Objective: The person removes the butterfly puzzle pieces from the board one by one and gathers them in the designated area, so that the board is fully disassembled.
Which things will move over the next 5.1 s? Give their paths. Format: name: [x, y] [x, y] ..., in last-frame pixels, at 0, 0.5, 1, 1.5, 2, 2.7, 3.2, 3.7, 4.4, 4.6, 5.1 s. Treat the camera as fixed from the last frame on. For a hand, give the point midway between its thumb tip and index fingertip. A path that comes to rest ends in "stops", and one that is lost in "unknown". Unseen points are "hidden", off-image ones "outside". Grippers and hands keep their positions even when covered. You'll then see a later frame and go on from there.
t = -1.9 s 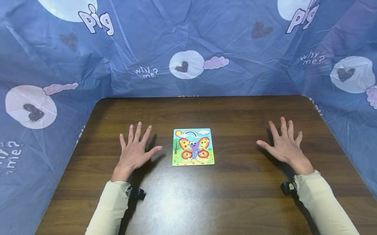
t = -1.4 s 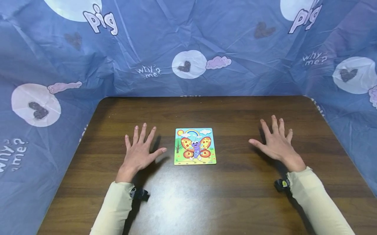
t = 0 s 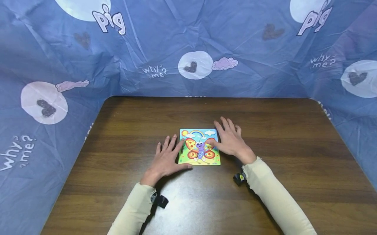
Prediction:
right hand: [208, 130] [195, 130] [187, 132] [184, 134] [183, 134] [180, 135] [180, 133] [179, 135] [181, 134] stops

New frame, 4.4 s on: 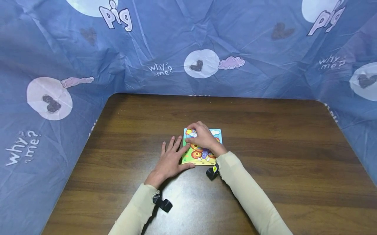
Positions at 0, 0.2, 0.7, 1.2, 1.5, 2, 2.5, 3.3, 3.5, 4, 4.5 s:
sun corner puzzle piece: [191, 133] [191, 133] [194, 132] [207, 130] [214, 130] [226, 128] [234, 129] [236, 130] stops
right hand: [185, 133] [185, 133] [187, 132] [198, 131] [205, 130] [217, 128] [225, 128] [227, 130] [227, 130] [226, 127] [218, 126]

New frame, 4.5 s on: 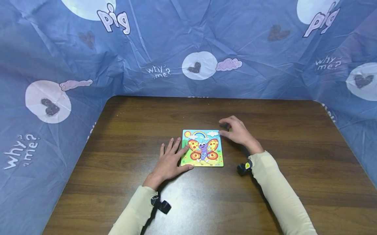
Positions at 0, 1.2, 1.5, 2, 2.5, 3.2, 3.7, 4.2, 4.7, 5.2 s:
right hand: [216, 127] [192, 132] [189, 133] [189, 136] [189, 137] [190, 138] stops

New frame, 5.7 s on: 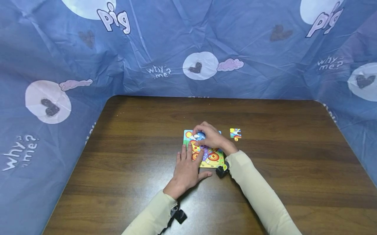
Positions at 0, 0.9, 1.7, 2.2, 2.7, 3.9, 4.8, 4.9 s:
rainbow puzzle piece: [200, 136] [203, 136] [206, 133] [217, 132] [232, 132] [255, 132] stops
right hand: [192, 138] [195, 136] [198, 132] [209, 132] [222, 132] [245, 132] stops

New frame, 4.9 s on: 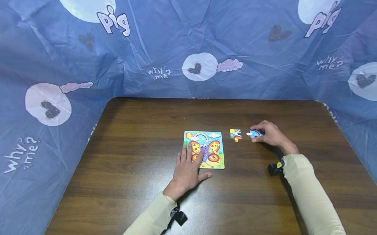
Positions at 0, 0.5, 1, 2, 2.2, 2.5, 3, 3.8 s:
right hand: [246, 134] [246, 130] [237, 124] [211, 129] [207, 131] [205, 134] [205, 137] [203, 138]

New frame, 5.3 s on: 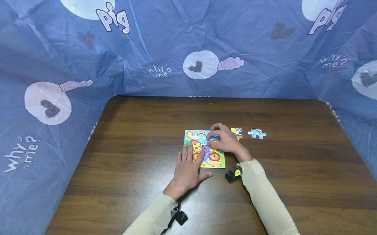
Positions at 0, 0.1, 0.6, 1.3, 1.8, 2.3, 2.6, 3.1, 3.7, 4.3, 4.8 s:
cloud and wing corner puzzle piece: [214, 138] [214, 138] [215, 138] [218, 139] [218, 139] [218, 140] [219, 139] [226, 135] [240, 133] [259, 131] [271, 132]
right hand: [205, 142] [205, 142] [206, 139] [213, 141] [214, 141] [214, 141] [215, 140] [220, 136] [235, 134] [252, 132] [264, 133]

